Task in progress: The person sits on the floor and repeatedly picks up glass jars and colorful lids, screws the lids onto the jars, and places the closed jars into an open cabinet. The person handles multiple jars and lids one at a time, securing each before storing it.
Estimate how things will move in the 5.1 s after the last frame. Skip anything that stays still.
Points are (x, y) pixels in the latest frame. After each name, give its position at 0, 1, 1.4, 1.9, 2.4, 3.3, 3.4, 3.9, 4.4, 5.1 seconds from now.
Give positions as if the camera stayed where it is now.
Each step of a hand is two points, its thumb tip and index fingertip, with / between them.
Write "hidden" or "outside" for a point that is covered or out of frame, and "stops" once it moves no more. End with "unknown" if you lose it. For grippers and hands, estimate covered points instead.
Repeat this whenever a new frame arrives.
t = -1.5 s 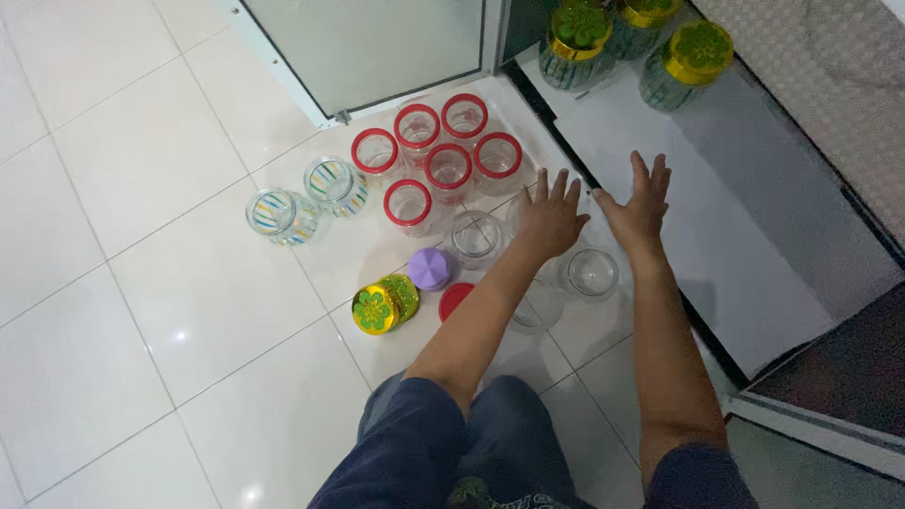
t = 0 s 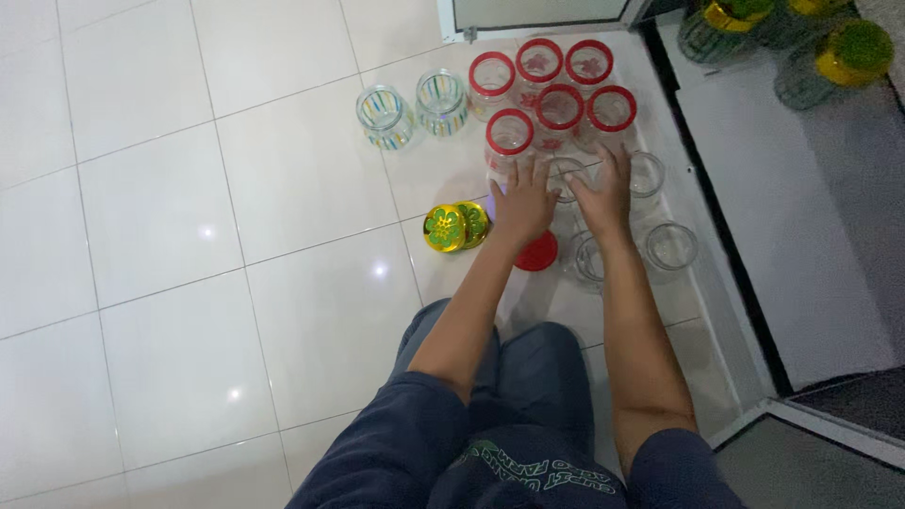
gold lid with green flower: (445, 228) (445, 228) (446, 257) (448, 252) (416, 213) (389, 182) (390, 179) (397, 181) (409, 202) (449, 228)
striped glass jar: (385, 117) (385, 117) (385, 117) (385, 117) (385, 117) (376, 148) (376, 148) (379, 148) (392, 171) (424, 194)
left hand: (557, 193)/(544, 159) (454, 237)/(438, 223) (447, 262)/(436, 244) (450, 269)/(439, 251) (413, 222)/(407, 222) (391, 174)/(361, 168) (391, 174)/(363, 168) (389, 173)/(374, 178) (403, 197)/(387, 198) (433, 217)/(416, 212)
right hand: (568, 180)/(595, 144) (469, 240)/(470, 213) (454, 272)/(450, 236) (459, 295)/(444, 243) (436, 248)/(429, 191) (409, 214)/(396, 162) (410, 213)/(397, 163) (419, 216)/(401, 167) (433, 234)/(416, 191) (474, 253)/(458, 212)

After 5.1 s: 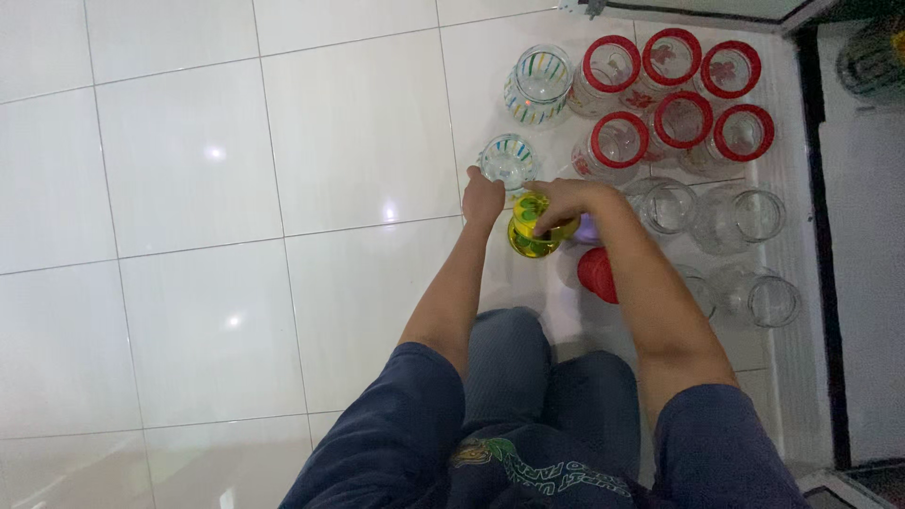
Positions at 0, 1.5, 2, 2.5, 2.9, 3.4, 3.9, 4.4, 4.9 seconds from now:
gold lid with green flower: (542, 215) (560, 134) (611, 131) (745, 180) (878, 225) outside outside (868, 279) (830, 285)
striped glass jar: (508, 163) (507, 167) (533, 158) (592, 167) (645, 188) (689, 240) (712, 255) (702, 262) (707, 276)
left hand: (497, 183)/(477, 172) (473, 158)/(475, 166) (490, 147)/(496, 145) (532, 157)/(538, 149) (575, 177)/(594, 166) (601, 223)/(658, 192) (613, 238)/(677, 202) (632, 238)/(676, 195) (641, 244)/(691, 193)
right hand: (542, 238)/(528, 185) (590, 130)/(566, 116) (660, 132)/(625, 102) (834, 216)/(779, 140) outside outside outside (799, 349)/outside (773, 348)/outside

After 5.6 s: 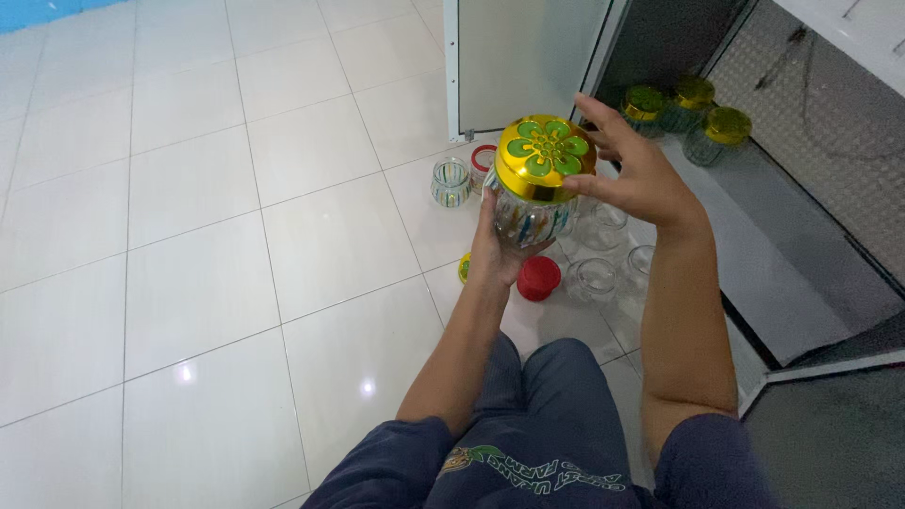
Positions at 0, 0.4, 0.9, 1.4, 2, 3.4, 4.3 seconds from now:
gold lid with green flower: (546, 154) (540, 152) (544, 154) (546, 155) (555, 157) (549, 158) (567, 164)
striped glass jar: (534, 206) (532, 204) (533, 205) (537, 208) (540, 209) (534, 208) (553, 217)
left hand: (483, 192)/(514, 185) (480, 190)/(515, 184) (482, 192)/(515, 187) (485, 193)/(521, 186) (490, 191)/(526, 187) (483, 194)/(518, 187) (501, 195)/(544, 192)
right hand: (560, 191)/(582, 98) (570, 211)/(598, 121) (566, 248)/(589, 153) (639, 136)/(628, 98) (637, 115)/(585, 99) (631, 211)/(618, 155) (615, 188)/(586, 107)

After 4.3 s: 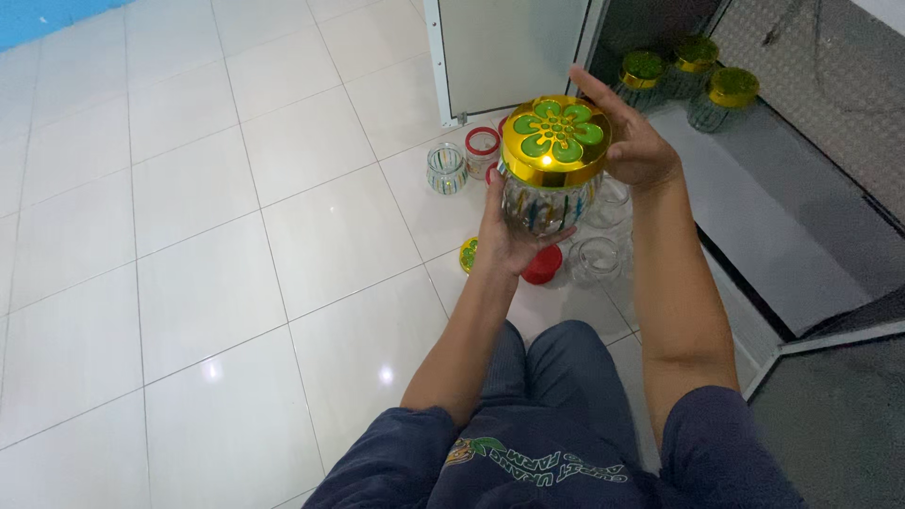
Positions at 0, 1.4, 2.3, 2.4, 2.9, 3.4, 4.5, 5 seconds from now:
gold lid with green flower: (556, 137) (532, 128) (538, 130) (545, 131) (553, 135) (543, 132) (547, 136) (561, 148)
striped glass jar: (547, 194) (527, 183) (534, 185) (539, 187) (545, 191) (537, 187) (543, 193) (556, 206)
left hand: (491, 174)/(537, 167) (470, 170)/(507, 158) (477, 171)/(516, 161) (481, 172)/(527, 158) (488, 171)/(533, 164) (482, 174)/(516, 161) (485, 181)/(528, 167) (491, 183)/(545, 181)
right hand: (607, 159)/(574, 73) (559, 229)/(597, 124) (635, 144)/(628, 97) (651, 117)/(623, 79) (641, 98)/(601, 65) (628, 129)/(612, 88) (595, 167)/(598, 123) (633, 145)/(579, 133)

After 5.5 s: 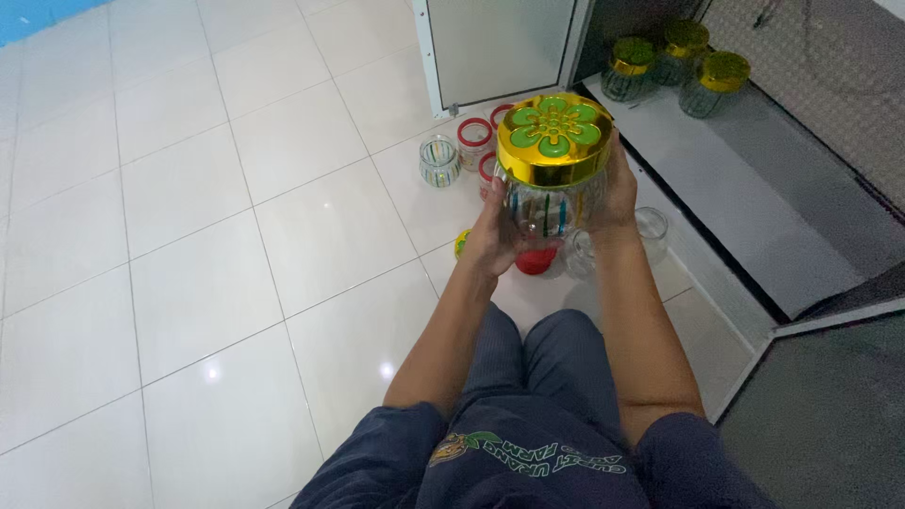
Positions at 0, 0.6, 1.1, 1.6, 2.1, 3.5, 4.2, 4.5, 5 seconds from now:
gold lid with green flower: (554, 136) (538, 133) (500, 130) (498, 138) (511, 147) (556, 153) (524, 145) (518, 148) (535, 167)
striped glass jar: (549, 198) (537, 193) (504, 188) (500, 198) (511, 209) (551, 216) (532, 204) (525, 209) (531, 222)
left hand: (492, 180)/(535, 175) (485, 185)/(476, 162) (529, 207)/(445, 148) (508, 216)/(448, 149) (503, 233)/(463, 149) (509, 225)/(479, 145) (538, 225)/(486, 149) (530, 224)/(486, 151) (544, 241)/(494, 163)
right hand: (616, 133)/(580, 116) (602, 146)/(570, 125) (571, 162)/(557, 126) (568, 154)/(541, 127) (580, 146)/(534, 131) (606, 157)/(567, 141) (601, 163)/(567, 133) (586, 169)/(579, 115) (558, 205)/(579, 122)

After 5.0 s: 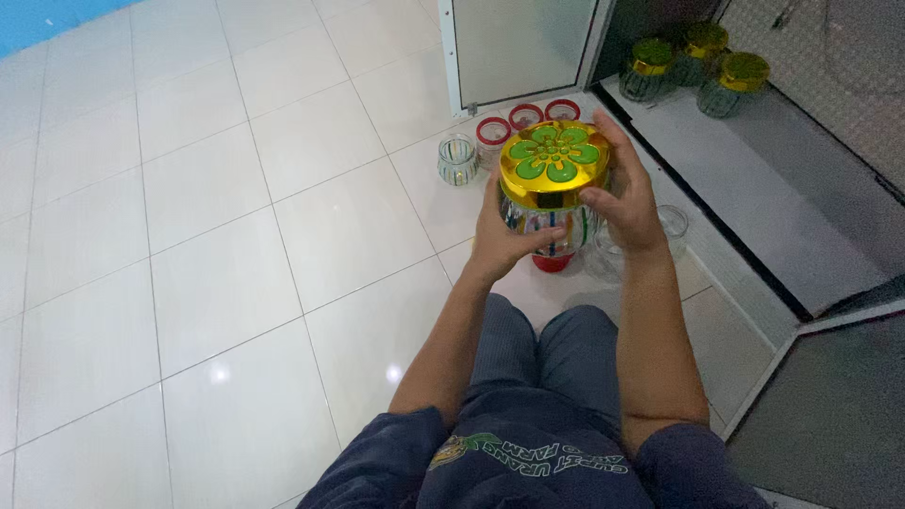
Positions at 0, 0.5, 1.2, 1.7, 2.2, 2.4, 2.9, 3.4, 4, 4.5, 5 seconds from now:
gold lid with green flower: (554, 161) (546, 159) (563, 188) (585, 186) (553, 159) (542, 149) (517, 135) (518, 135) (566, 151) (581, 161) (576, 153)
striped glass jar: (549, 215) (540, 206) (546, 214) (569, 228) (568, 216) (564, 207) (555, 174) (554, 173) (577, 211) (578, 220) (569, 210)
left hand: (562, 234)/(511, 158) (562, 225)/(489, 151) (573, 252)/(525, 158) (570, 260)/(532, 162) (543, 233)/(521, 158) (531, 216)/(514, 163) (515, 188)/(515, 157) (518, 187)/(514, 155) (565, 228)/(528, 155) (577, 239)/(521, 145) (584, 227)/(517, 144)
right hand: (578, 197)/(598, 117) (548, 207)/(583, 129) (537, 200)/(547, 148) (635, 148)/(585, 126) (628, 159)/(594, 117) (605, 165)/(595, 123) (575, 186)/(590, 138) (577, 182)/(595, 128) (616, 163)/(622, 98) (615, 187)/(629, 102) (599, 194)/(629, 117)

